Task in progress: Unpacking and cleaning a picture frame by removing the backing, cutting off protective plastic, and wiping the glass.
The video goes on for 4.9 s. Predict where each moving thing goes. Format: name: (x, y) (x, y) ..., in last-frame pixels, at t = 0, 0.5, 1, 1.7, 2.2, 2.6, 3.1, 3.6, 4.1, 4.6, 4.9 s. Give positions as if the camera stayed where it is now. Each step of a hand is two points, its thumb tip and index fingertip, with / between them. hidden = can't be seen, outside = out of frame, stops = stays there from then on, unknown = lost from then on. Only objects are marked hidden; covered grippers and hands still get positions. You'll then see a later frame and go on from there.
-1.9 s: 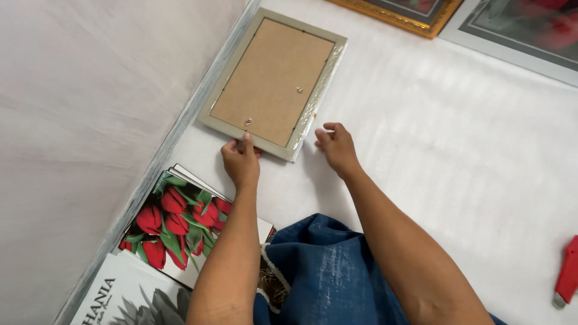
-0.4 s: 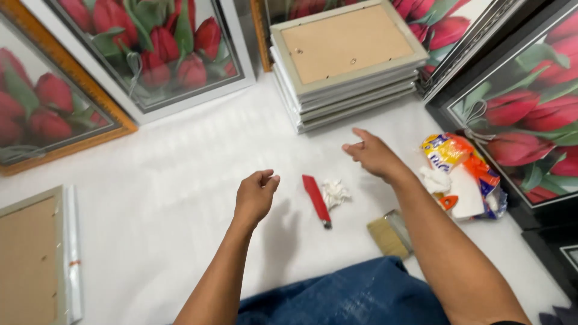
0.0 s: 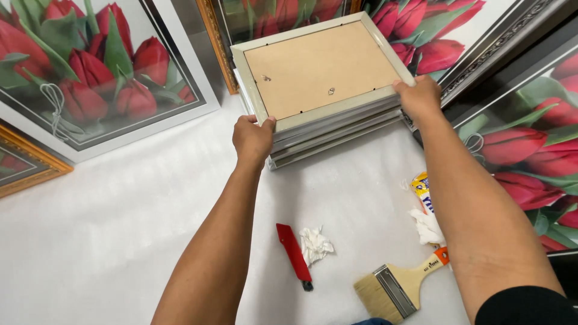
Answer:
white ornate picture frame with city print and brown backing: (322, 69) (329, 67) (179, 219) outside outside outside outside outside outside (155, 301) (158, 302)
left hand: (271, 121)/(257, 122) (266, 119)/(259, 120) (111, 282)/(103, 274) outside outside outside outside outside outside (107, 315)/(94, 313) (113, 315)/(96, 310)
right hand: (396, 85)/(410, 81) (412, 79)/(418, 81) (297, 207)/(307, 205) (274, 265)/(271, 271) (243, 293)/(256, 276) (252, 308)/(261, 300) (257, 310)/(250, 287) (257, 306)/(250, 286) (229, 287)/(243, 266) (255, 269)/(267, 261) (255, 271)/(268, 262)

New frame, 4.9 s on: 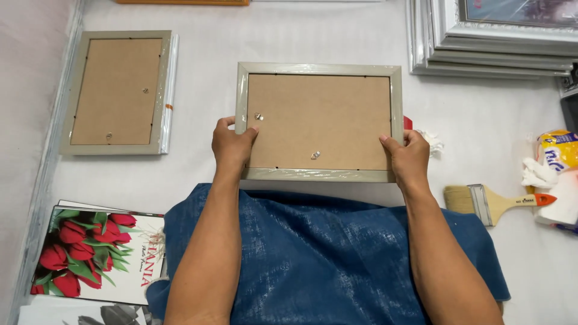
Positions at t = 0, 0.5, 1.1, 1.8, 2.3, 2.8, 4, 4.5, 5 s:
white ornate picture frame with city print and brown backing: (319, 122) (313, 129) (312, 136) (309, 141) (321, 132) (321, 132) (321, 132) (323, 124) (318, 124)
red utility knife: (407, 125) (407, 125) (407, 125) (407, 125) (397, 121) (405, 127) (344, 111) (276, 79) (279, 83)
left hand: (255, 129)/(236, 122) (258, 136)/(242, 133) (258, 141)/(240, 135) (264, 149)/(239, 137) unknown
right hand: (384, 136)/(394, 135) (366, 145)/(380, 144) (362, 152)/(384, 140) (365, 149)/(380, 140) (395, 134)/(404, 127) (395, 147)/(406, 141) (339, 114)/(345, 115) (283, 86)/(285, 82) (290, 100)/(286, 94)

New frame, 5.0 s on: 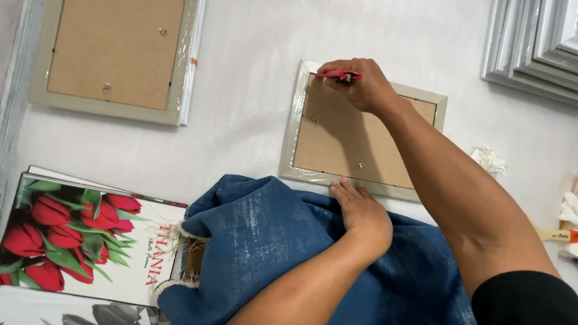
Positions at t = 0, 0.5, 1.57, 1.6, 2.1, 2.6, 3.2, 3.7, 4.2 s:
white ornate picture frame with city print and brown backing: (363, 130) (386, 134) (388, 134) (388, 134) (385, 130) (379, 131) (373, 130) (375, 130) (366, 128)
red utility knife: (341, 76) (407, 95) (477, 85) (478, 84) (478, 95) (460, 141) (451, 164) (461, 159) (446, 142)
left hand: (373, 207)/(357, 184) (371, 213)/(366, 190) (373, 218)/(362, 187) (373, 218)/(363, 187) (377, 215)/(369, 186) stops
right hand: (325, 87)/(322, 77) (382, 103)/(377, 92) (464, 99)/(466, 108) (465, 98)/(467, 106) (464, 105)/(465, 108) (446, 143)/(452, 139) (440, 175)/(438, 181) (451, 170)/(448, 180) (423, 145)/(434, 162)

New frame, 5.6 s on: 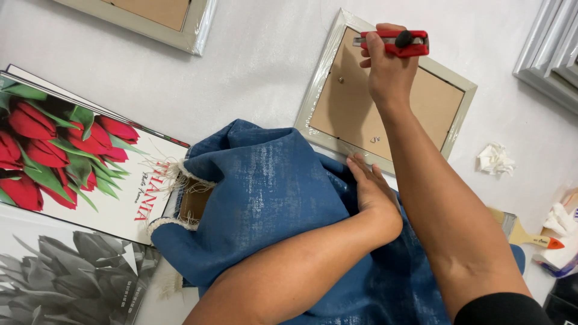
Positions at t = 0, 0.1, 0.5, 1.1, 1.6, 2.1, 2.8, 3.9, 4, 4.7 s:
red utility knife: (393, 42) (392, 36) (382, 53) (360, 92) (346, 107) (350, 106) (402, 31) (516, 94) (499, 101) (457, 123)
left hand: (383, 203)/(373, 165) (385, 197)/(373, 165) (382, 197)/(372, 164) (380, 183)/(373, 161) (380, 187)/(369, 166) (376, 191)/(369, 167) (366, 193)/(361, 166) (362, 192)/(364, 164) (366, 189)/(366, 160) (363, 187)/(362, 166)
right hand: (372, 34)/(375, 27) (371, 29)/(374, 23) (362, 47)/(360, 43) (334, 92)/(335, 87) (320, 113)/(318, 105) (326, 114)/(324, 111) (386, 22)/(378, 24) (483, 95)/(472, 106) (475, 106)/(466, 121) (435, 125)/(428, 137)

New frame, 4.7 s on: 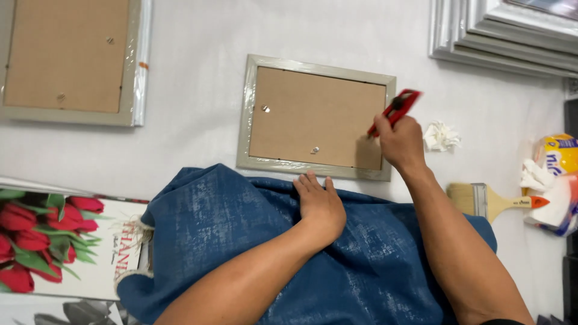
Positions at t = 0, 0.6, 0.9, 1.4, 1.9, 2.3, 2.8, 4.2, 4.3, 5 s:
white ornate picture frame with city print and brown backing: (317, 118) (321, 107) (321, 108) (323, 123) (322, 133) (321, 135) (320, 131) (316, 126) stops
red utility knife: (394, 112) (281, 120) (278, 117) (444, 95) (408, 125) (416, 134) (412, 139) stops
left hand: (327, 200)/(326, 178) (327, 199)/(326, 179) (328, 197)/(323, 178) (329, 198)/(330, 179) (322, 184)/(323, 181) (322, 190)/(320, 183) (274, 166)/(257, 121) (255, 116)/(250, 116) (256, 115)/(251, 112) (245, 115)/(240, 112)
right hand: (377, 120)/(377, 133) (266, 120)/(267, 140) (263, 123)/(263, 135) (428, 101)/(426, 93) (400, 142)/(421, 135) (402, 146)/(419, 137) (344, 180)/(360, 141) (306, 161)/(312, 158) (305, 160)/(313, 155) (382, 130)/(388, 130)

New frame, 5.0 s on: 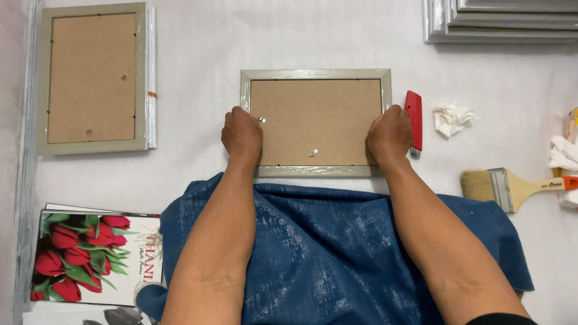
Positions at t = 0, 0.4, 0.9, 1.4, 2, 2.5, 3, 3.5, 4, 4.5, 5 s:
left hand: (249, 121)/(245, 119) (279, 89)/(276, 84) (273, 75)/(276, 76) (273, 148)/(273, 147) (269, 155)/(272, 151) (242, 133)/(241, 133) (245, 120)/(241, 120) (245, 118)/(241, 119) (271, 82)/(269, 77) (265, 82)/(269, 82) (293, 152)/(294, 132)
right hand: (381, 119)/(387, 119) (357, 87)/(357, 86) (356, 78)/(355, 81) (347, 161)/(347, 162) (348, 160)/(348, 160) (374, 127)/(382, 129) (378, 117)/(383, 117) (378, 117)/(383, 117) (355, 78)/(360, 75) (354, 81)/(356, 85) (332, 157)/(332, 133)

